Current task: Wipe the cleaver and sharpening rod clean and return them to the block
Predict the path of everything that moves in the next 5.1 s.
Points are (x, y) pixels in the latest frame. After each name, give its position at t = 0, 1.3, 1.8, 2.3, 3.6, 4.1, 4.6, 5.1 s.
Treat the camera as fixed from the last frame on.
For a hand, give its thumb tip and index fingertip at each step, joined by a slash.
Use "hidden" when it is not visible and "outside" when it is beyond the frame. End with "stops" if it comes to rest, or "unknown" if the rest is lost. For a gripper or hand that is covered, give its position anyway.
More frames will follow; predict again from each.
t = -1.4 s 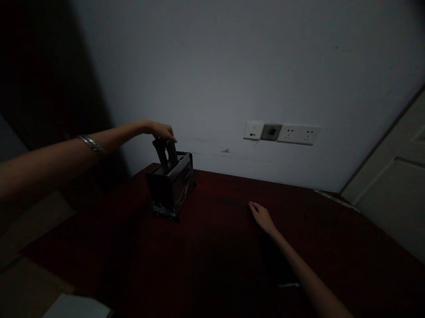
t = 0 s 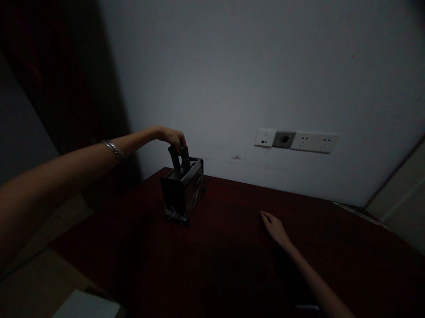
steel sharpening rod with black handle: hidden (177, 109) (216, 114) (252, 198) (250, 215) (271, 221) (264, 220) (250, 225)
black and white cloth: (296, 287) (296, 287) (296, 287) (296, 287) (296, 287) (296, 287) (270, 233) (246, 225)
left hand: (180, 153)/(184, 155) (164, 64)/(170, 62) (197, 66)/(203, 65) (230, 177)/(234, 163) (233, 295)/(253, 284) unknown
right hand: (262, 215)/(258, 213) (266, 209)/(261, 209) (253, 209)/(245, 206) (264, 208)/(239, 207) (249, 231)/(243, 234) (269, 241)/(262, 247) (264, 242)/(259, 248) (251, 241)/(247, 246)

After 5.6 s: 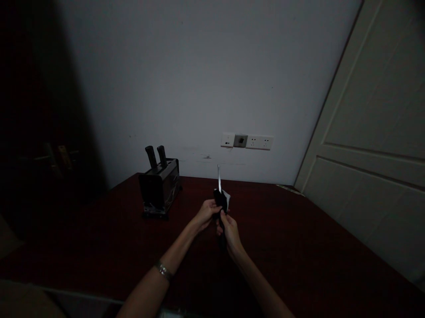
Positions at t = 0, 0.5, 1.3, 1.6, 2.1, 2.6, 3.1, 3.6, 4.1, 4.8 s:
steel sharpening rod with black handle: (220, 193) (220, 203) (221, 198) (221, 197) (221, 189) (220, 183) (217, 202) (216, 200) (218, 200) (220, 199)
black and white cloth: (222, 200) (220, 184) (209, 178) (220, 201) (223, 199) (223, 194) (214, 163) (203, 161) (203, 193) (219, 203)
left hand: (225, 208)/(224, 207) (223, 186)/(222, 187) (208, 181)/(208, 181) (217, 214)/(220, 209) (223, 212)/(223, 209) (225, 201)/(224, 197) (216, 168)/(215, 168) (204, 160)/(204, 161) (205, 191)/(205, 192) (219, 212)/(222, 209)

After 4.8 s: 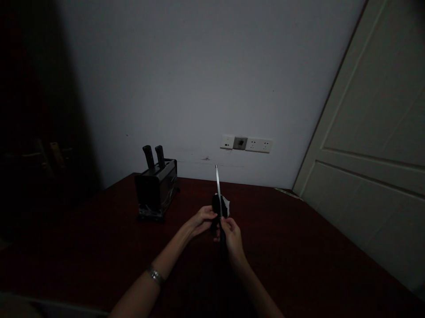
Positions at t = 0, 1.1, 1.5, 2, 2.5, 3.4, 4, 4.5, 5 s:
steel sharpening rod with black handle: (220, 202) (220, 205) (225, 202) (225, 190) (224, 205) (226, 184) (224, 188) (212, 186) (216, 183)
black and white cloth: (219, 208) (215, 167) (220, 198) (225, 203) (223, 184) (205, 182) (210, 196) (208, 193) (219, 197)
left hand: (218, 217)/(222, 213) (218, 167)/(217, 167) (218, 202)/(219, 201) (229, 212)/(228, 209) (227, 185)/(225, 186) (207, 183)/(206, 182) (210, 199)/(211, 198) (208, 197)/(211, 195) (223, 205)/(223, 198)
right hand: (222, 217)/(222, 224) (221, 218)/(221, 227) (225, 216)/(225, 223) (226, 215)/(226, 222) (225, 216)/(225, 224) (225, 203)/(223, 205) (226, 208)/(222, 207) (218, 211)/(222, 207) (221, 210)/(223, 207)

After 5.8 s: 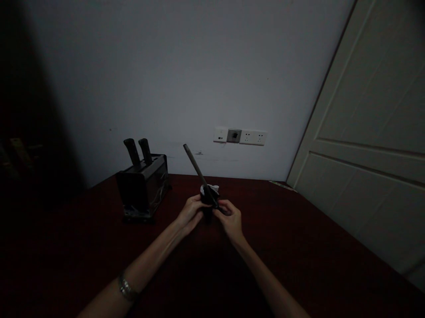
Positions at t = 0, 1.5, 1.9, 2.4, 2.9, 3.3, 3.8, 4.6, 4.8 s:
steel sharpening rod with black handle: (205, 183) (211, 183) (215, 180) (211, 183) (213, 184) (208, 186) (203, 187) (210, 180) (214, 178)
black and white cloth: (209, 198) (210, 195) (205, 182) (214, 194) (212, 200) (209, 205) (214, 199) (205, 191) (199, 193)
left hand: (212, 205)/(215, 196) (214, 200)/(218, 195) (207, 188)/(212, 182) (214, 202)/(216, 202) (213, 205)/(214, 207) (211, 208)/(211, 208) (208, 208)/(213, 203) (209, 192)/(213, 185) (199, 199)/(208, 186)
right hand: (213, 210)/(215, 205) (217, 209)/(216, 220) (221, 206)/(212, 211) (220, 207)/(217, 222) (221, 211)/(212, 219) (220, 216)/(209, 225) (218, 215)/(208, 228) (219, 208)/(216, 221) (218, 205)/(215, 208)

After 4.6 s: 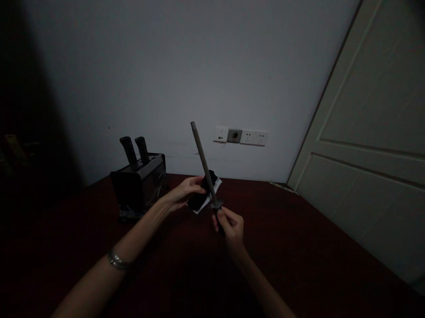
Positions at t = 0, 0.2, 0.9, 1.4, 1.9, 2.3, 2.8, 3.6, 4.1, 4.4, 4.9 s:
steel sharpening rod with black handle: (209, 181) (213, 179) (209, 179) (211, 180) (206, 185) (208, 185) (206, 185) (208, 186) (210, 184) (210, 184) (222, 178)
black and white cloth: (205, 193) (198, 194) (209, 210) (204, 215) (195, 217) (201, 207) (201, 211) (198, 220) (202, 221) (201, 221) (190, 214)
left hand: (208, 194)/(213, 186) (197, 200)/(207, 187) (219, 203)/(212, 202) (215, 206)/(215, 210) (204, 208)/(202, 212) (216, 202)/(221, 202) (218, 211)/(227, 207) (213, 202)/(220, 195) (215, 210)/(220, 197) (215, 210)/(219, 195) (198, 208)/(199, 197)
right hand: (218, 211)/(215, 224) (218, 208)/(214, 210) (218, 210)/(216, 202) (218, 214)/(214, 209) (218, 219)/(214, 237) (218, 218)/(209, 232) (218, 219)/(212, 238) (218, 215)/(215, 231) (218, 214)/(213, 220) (219, 216)/(212, 218) (223, 211)/(217, 222)

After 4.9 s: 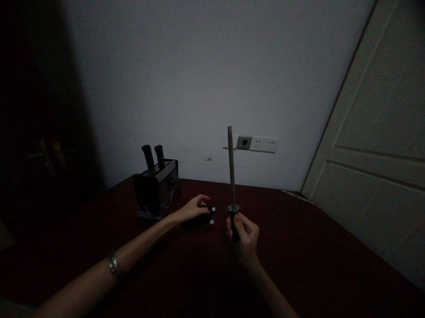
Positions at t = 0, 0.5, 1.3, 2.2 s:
steel sharpening rod with black handle: (232, 184) (231, 186) (217, 167) (176, 111)
black and white cloth: (202, 217) (218, 247) (204, 244) (204, 244)
left hand: (210, 212)/(210, 201) (227, 261)/(224, 237) (213, 230)/(224, 227) (173, 114)/(185, 90)
right hand: (234, 215)/(228, 225) (233, 215)/(226, 224) (218, 186)/(210, 192) (189, 166)/(170, 180)

